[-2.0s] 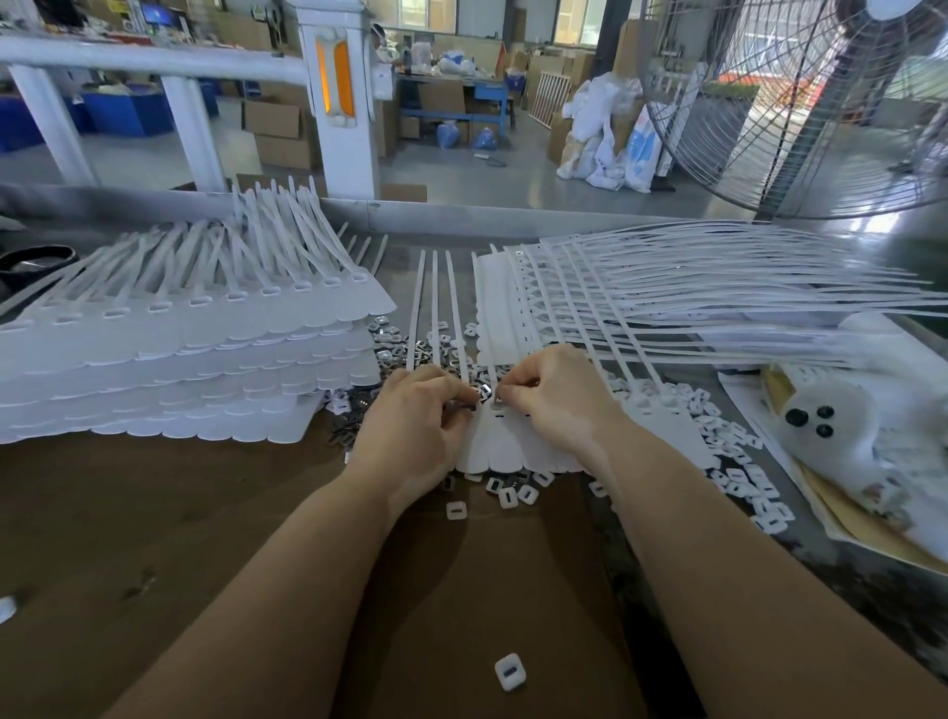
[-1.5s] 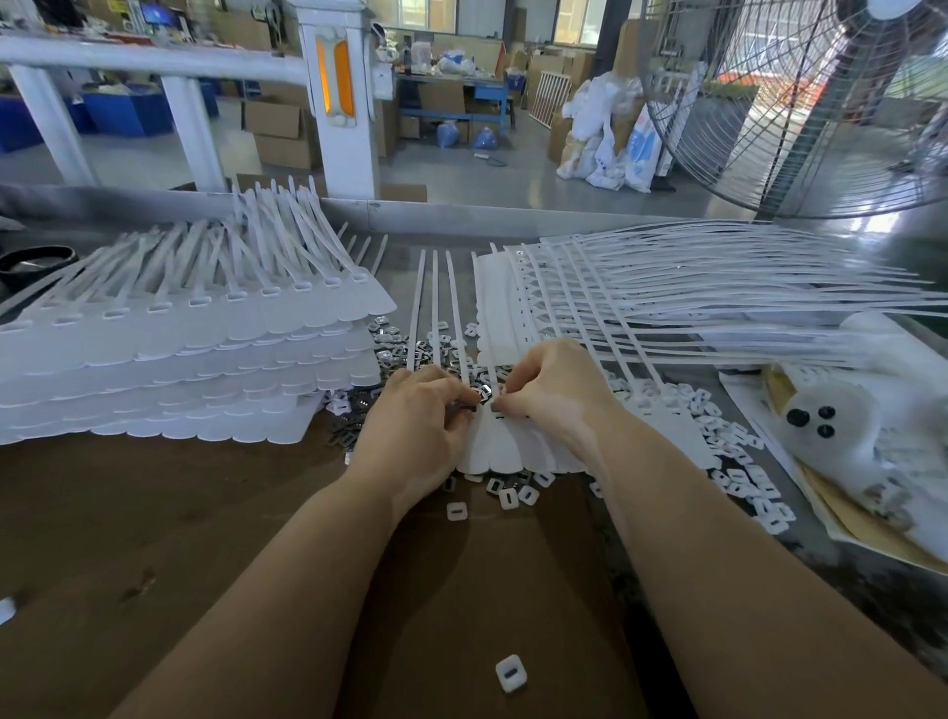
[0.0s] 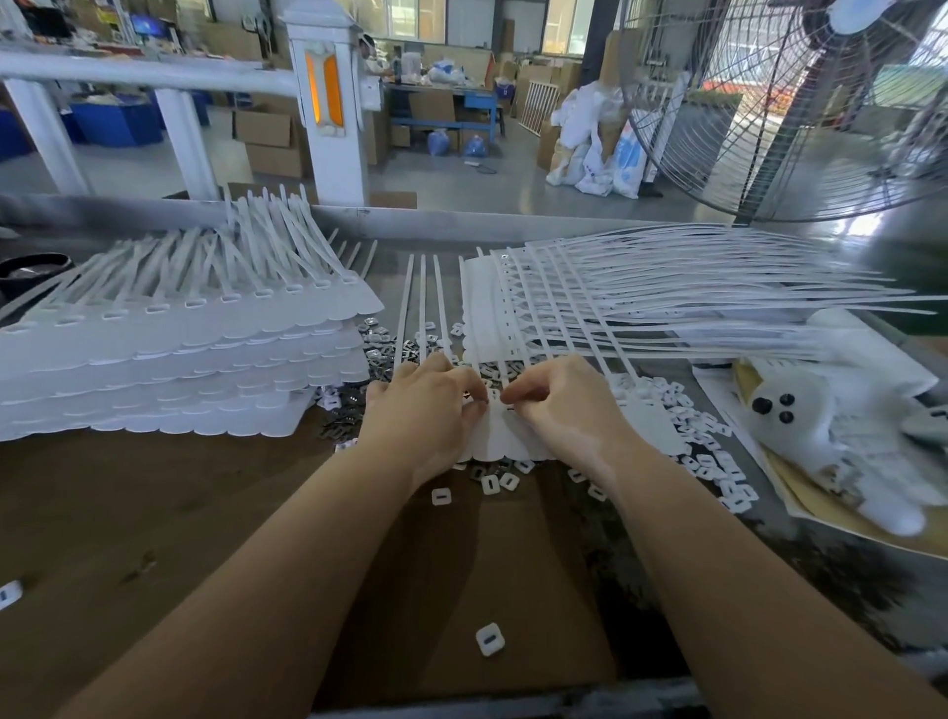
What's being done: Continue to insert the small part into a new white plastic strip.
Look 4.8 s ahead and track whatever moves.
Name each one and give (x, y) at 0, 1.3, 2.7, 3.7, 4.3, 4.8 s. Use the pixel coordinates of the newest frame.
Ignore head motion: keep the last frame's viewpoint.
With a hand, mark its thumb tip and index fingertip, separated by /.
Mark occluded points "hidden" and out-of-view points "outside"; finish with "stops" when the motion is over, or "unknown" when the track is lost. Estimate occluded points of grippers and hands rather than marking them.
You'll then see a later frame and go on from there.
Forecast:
left hand: (485, 390)/(487, 386) (469, 388)/(482, 383) stops
right hand: (520, 396)/(495, 393) (477, 449)/(453, 469) (512, 384)/(505, 388) (512, 384)/(501, 383) (486, 463)/(473, 466) (478, 467)/(456, 472)

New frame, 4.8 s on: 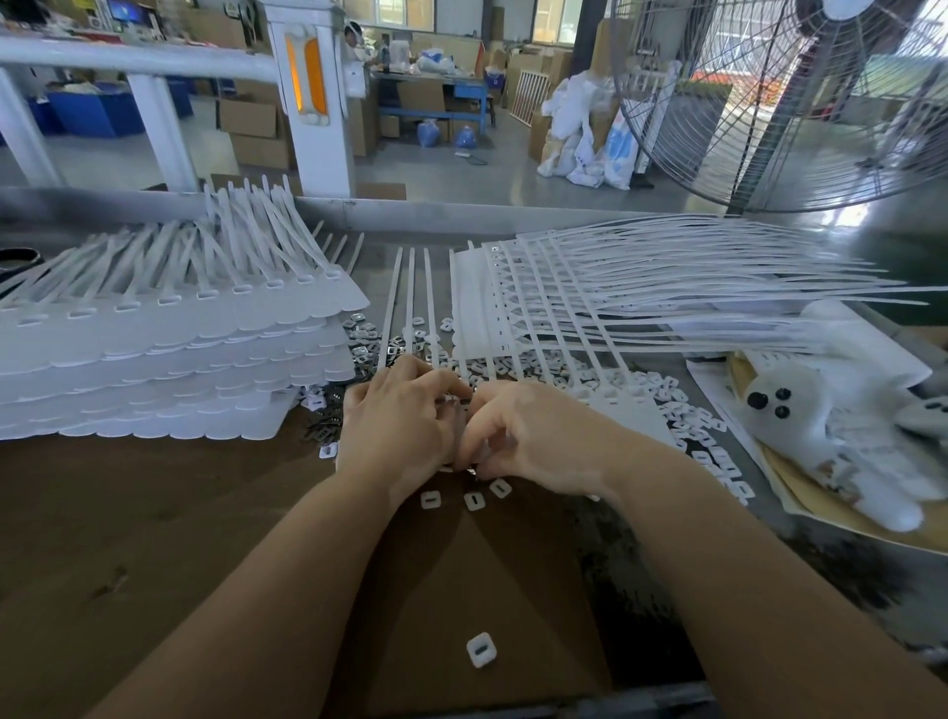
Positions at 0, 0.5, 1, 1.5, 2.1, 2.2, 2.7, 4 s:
small metal locking insert: (470, 470) (470, 469) hidden hidden (517, 368) (515, 370) (487, 374) (446, 374)
right hand: (468, 468)/(447, 473) (466, 471)/(445, 472) (462, 469)/(446, 471) (448, 455)/(446, 465) (520, 369)/(509, 361) (521, 370)/(509, 361) (493, 374)/(479, 369) (452, 372)/(448, 365)

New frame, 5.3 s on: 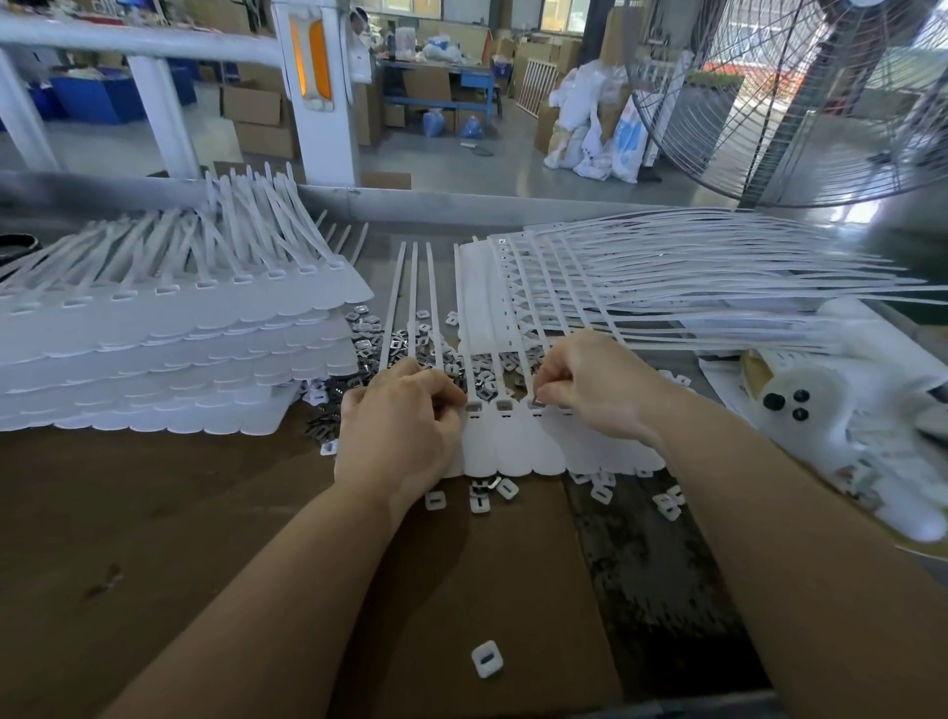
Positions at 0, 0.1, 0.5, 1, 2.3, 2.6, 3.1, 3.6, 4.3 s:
small metal locking insert: hidden hidden hidden hidden hidden hidden hidden (525, 411) (519, 392)
left hand: (459, 386)/(469, 388) (459, 386)/(469, 388) (460, 387)/(469, 388) (447, 388)/(443, 370) (451, 390)/(448, 375) (451, 389)/(448, 375) (452, 387)/(450, 377) (452, 388)/(454, 382) (521, 386)/(527, 385)
right hand: (535, 387)/(528, 396) (532, 390)/(529, 397) (530, 390)/(527, 389) (476, 374)/(465, 372) (511, 370)/(502, 365) (526, 388)/(515, 373) (508, 424)/(488, 423) (527, 411)/(517, 407) (518, 395)/(516, 392)

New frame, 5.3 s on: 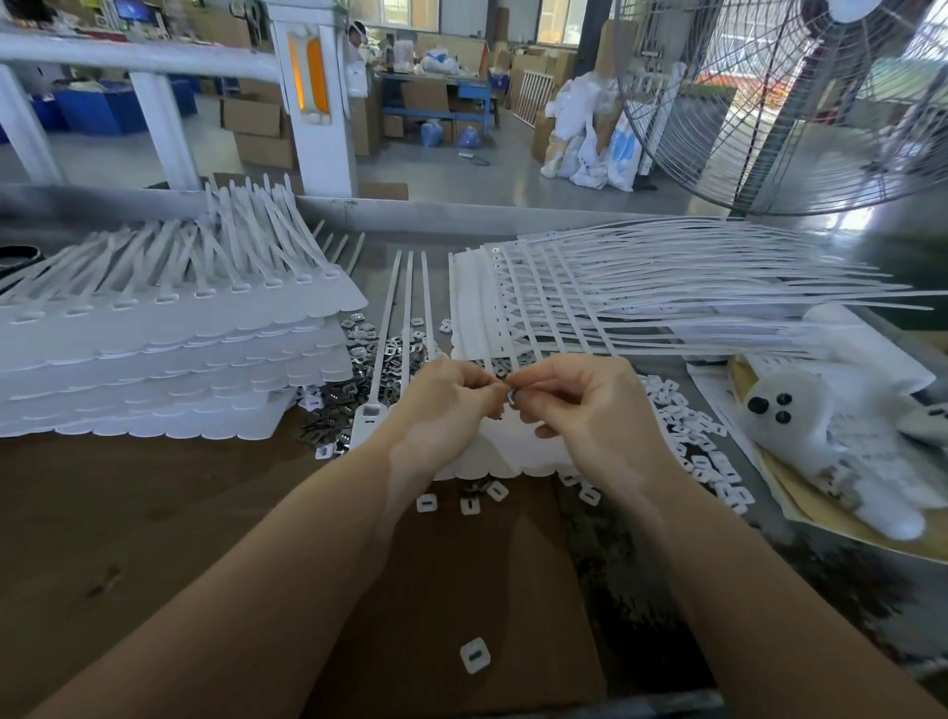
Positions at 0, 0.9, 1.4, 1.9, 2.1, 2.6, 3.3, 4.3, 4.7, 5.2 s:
small metal locking insert: (511, 393) (556, 399) (551, 405) hidden hidden hidden hidden hidden hidden hidden
left hand: (504, 382)/(511, 404) (494, 389)/(500, 396) (496, 390)/(502, 396) (501, 386)/(500, 391) (512, 394)/(513, 398) (512, 405)/(509, 389) (501, 402)/(496, 382) (482, 398)/(483, 384) stops
right hand: (517, 392)/(500, 380) (553, 389)/(549, 389) (547, 398)/(545, 395) (502, 398)/(503, 396) (514, 395)/(517, 404) (584, 382)/(582, 394) (577, 384)/(567, 386) (577, 392)/(570, 392) (578, 390)/(571, 399) (584, 378)/(570, 383)

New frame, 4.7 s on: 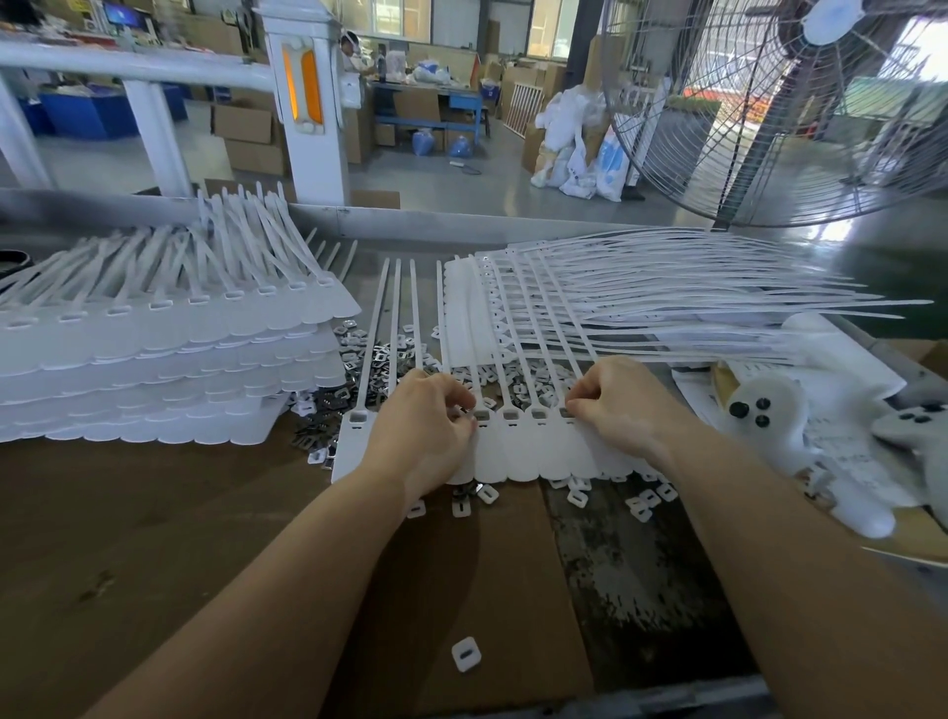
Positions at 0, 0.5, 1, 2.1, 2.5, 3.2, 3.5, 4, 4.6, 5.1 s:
small metal locking insert: hidden hidden hidden (485, 386) (509, 391) (508, 399) (527, 400) (583, 396) (591, 408) hidden
left hand: (473, 403)/(474, 391) (470, 401)/(473, 389) (406, 372)/(415, 368) (473, 377)/(480, 375) (501, 395)/(512, 389) (509, 399)/(513, 392) (512, 402)/(513, 396) (515, 404)/(513, 397) (509, 403)/(511, 395) (513, 399)/(507, 388)
right hand: (567, 396)/(560, 404) (572, 384)/(559, 389) (512, 390)/(500, 393) (507, 391)/(497, 391) (515, 387)/(498, 387) (514, 402)/(507, 390) (528, 393)/(519, 394) (585, 390)/(572, 391) (590, 397)/(588, 411) (549, 389)/(537, 386)

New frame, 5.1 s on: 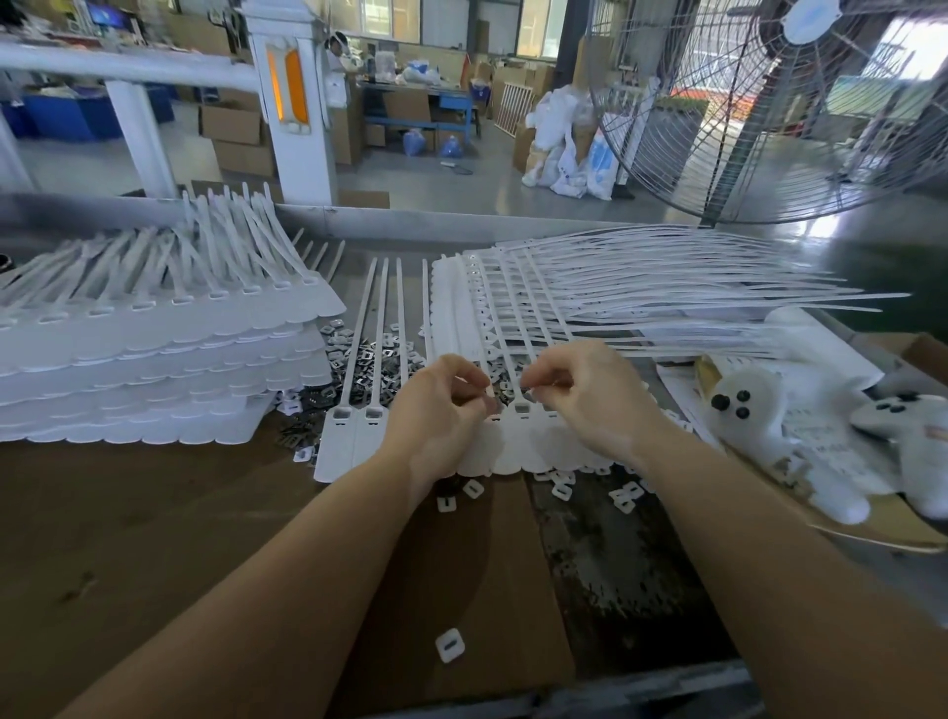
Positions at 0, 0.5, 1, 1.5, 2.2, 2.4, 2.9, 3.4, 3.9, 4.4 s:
small white slotted square cap: (474, 488) (474, 488) (474, 488) (474, 488) (474, 488) (474, 488) (474, 488) (477, 481) (379, 402) (381, 405)
small metal locking insert: (490, 391) (491, 391) (584, 382) (603, 401) hidden hidden hidden hidden hidden hidden
left hand: (497, 395)/(491, 383) (492, 388)/(492, 382) (503, 410)/(514, 407) (503, 409)/(515, 405) (494, 407)/(515, 409) (493, 399)/(509, 397) (480, 467)/(492, 469) (479, 484)/(490, 481) (377, 398)/(388, 395) (386, 403)/(397, 388)
right hand: (533, 384)/(521, 381) (492, 398)/(484, 394) (587, 378)/(576, 378) (603, 394)/(596, 397) (574, 373)/(562, 371) (504, 380)/(486, 382) (487, 393)/(478, 391) stops

